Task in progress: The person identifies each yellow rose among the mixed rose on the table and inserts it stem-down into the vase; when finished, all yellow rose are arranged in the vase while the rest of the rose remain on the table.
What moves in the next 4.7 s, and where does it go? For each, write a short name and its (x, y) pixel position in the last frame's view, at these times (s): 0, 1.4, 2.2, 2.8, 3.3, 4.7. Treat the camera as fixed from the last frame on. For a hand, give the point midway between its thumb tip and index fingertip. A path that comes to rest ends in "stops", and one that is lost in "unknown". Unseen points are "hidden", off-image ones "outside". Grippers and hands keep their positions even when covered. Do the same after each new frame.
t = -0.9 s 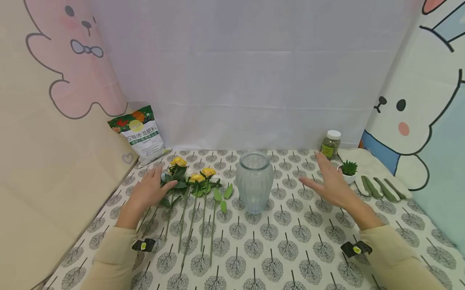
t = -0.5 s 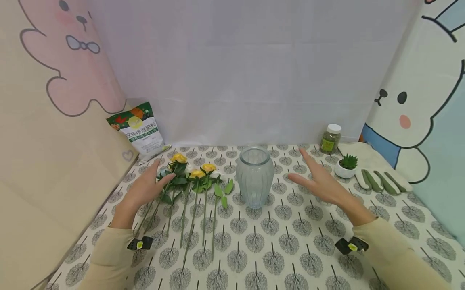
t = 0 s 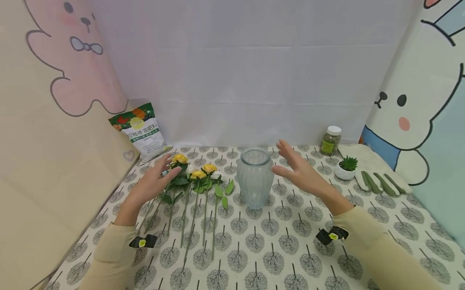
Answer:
yellow rose: (180, 160) (180, 160) (176, 156) (174, 143) (174, 136) (153, 131)
left hand: (173, 160) (169, 180) (166, 179) (167, 171) (170, 164) (171, 158)
right hand: (275, 153) (259, 161) stops

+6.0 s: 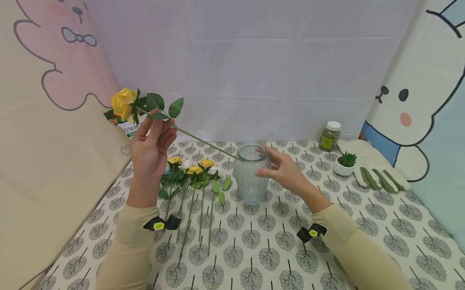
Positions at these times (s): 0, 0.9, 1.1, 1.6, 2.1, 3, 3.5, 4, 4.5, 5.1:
yellow rose: (124, 103) (179, 107) (187, 112) (204, 112) (229, 120) (234, 125) (239, 123) (242, 121) stops
left hand: (159, 116) (204, 122) (211, 126) (222, 131) (235, 142) (239, 140) (240, 135) (240, 136) (219, 146) (197, 167)

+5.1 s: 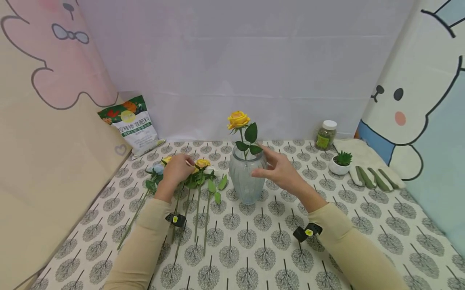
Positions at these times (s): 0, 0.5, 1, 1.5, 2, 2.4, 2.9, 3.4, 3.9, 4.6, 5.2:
yellow rose: (195, 170) (195, 170) (193, 170) (190, 157) (188, 143) (185, 132) (172, 126) (146, 117) (113, 116) (128, 118) (155, 117)
left hand: (193, 167) (182, 185) (189, 183) (187, 169) (188, 152) (186, 144) (177, 136) (160, 124) (133, 120) (147, 120) (174, 118)

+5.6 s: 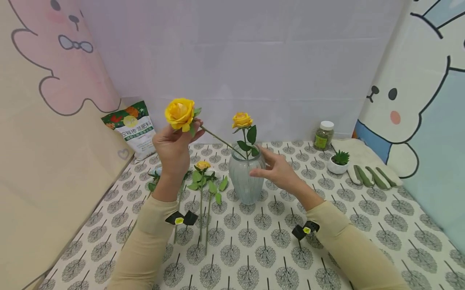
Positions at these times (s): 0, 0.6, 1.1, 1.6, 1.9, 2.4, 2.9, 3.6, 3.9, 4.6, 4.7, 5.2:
yellow rose: (180, 114) (197, 117) (207, 119) (215, 121) (223, 125) (230, 123) stops
left hand: (192, 120) (207, 124) (216, 128) (224, 131) (230, 134) (236, 138) (236, 141) (205, 153) (202, 158) (200, 175) stops

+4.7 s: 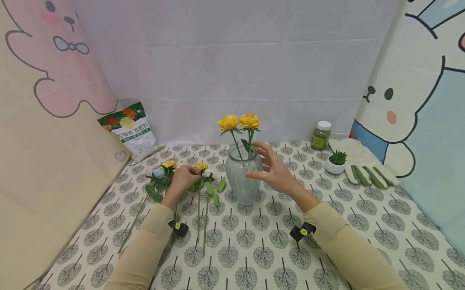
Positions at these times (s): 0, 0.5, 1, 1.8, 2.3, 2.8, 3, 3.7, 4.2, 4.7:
yellow rose: (201, 167) (200, 168) (200, 168) (197, 161) (189, 146) (177, 127) (166, 122) (130, 116) (121, 122) (145, 128)
left hand: (198, 177) (198, 178) (200, 176) (195, 170) (186, 154) (179, 139) (173, 133) (145, 126) (142, 125) (161, 128)

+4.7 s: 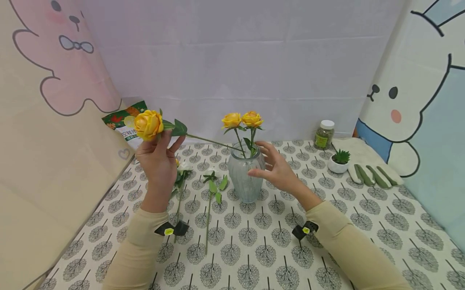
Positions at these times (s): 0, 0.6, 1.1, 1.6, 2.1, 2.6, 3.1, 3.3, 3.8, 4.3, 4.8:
yellow rose: (149, 125) (174, 127) (184, 122) (199, 120) (206, 122) (211, 118) (217, 119) (223, 123) (226, 126) stops
left hand: (164, 126) (185, 130) (194, 127) (209, 127) (215, 130) (218, 127) (224, 130) (229, 133) (232, 136) (232, 137) (216, 145)

